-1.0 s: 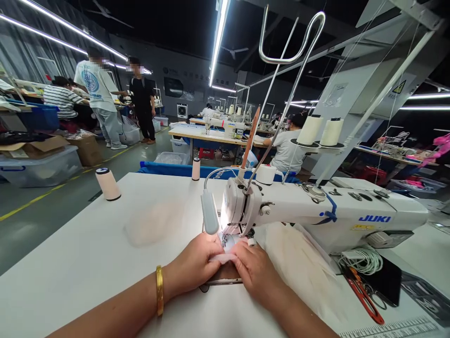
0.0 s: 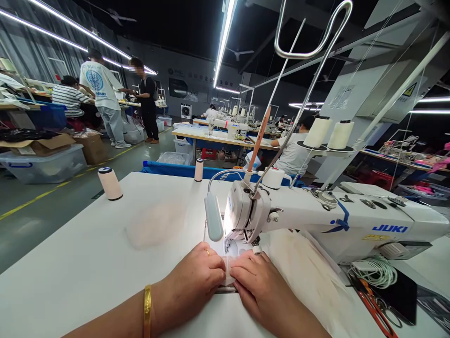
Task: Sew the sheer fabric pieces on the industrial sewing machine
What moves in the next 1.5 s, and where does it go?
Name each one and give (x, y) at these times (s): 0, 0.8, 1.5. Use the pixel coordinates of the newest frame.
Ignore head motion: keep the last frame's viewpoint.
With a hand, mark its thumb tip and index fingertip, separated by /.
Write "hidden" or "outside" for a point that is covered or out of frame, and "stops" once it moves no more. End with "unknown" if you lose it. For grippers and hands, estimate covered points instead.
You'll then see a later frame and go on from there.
left hand: (216, 273)/(217, 291) (220, 261)/(221, 274) (221, 257)/(220, 262)
right hand: (239, 278)/(239, 290) (240, 269)/(229, 269) (239, 264)/(229, 259)

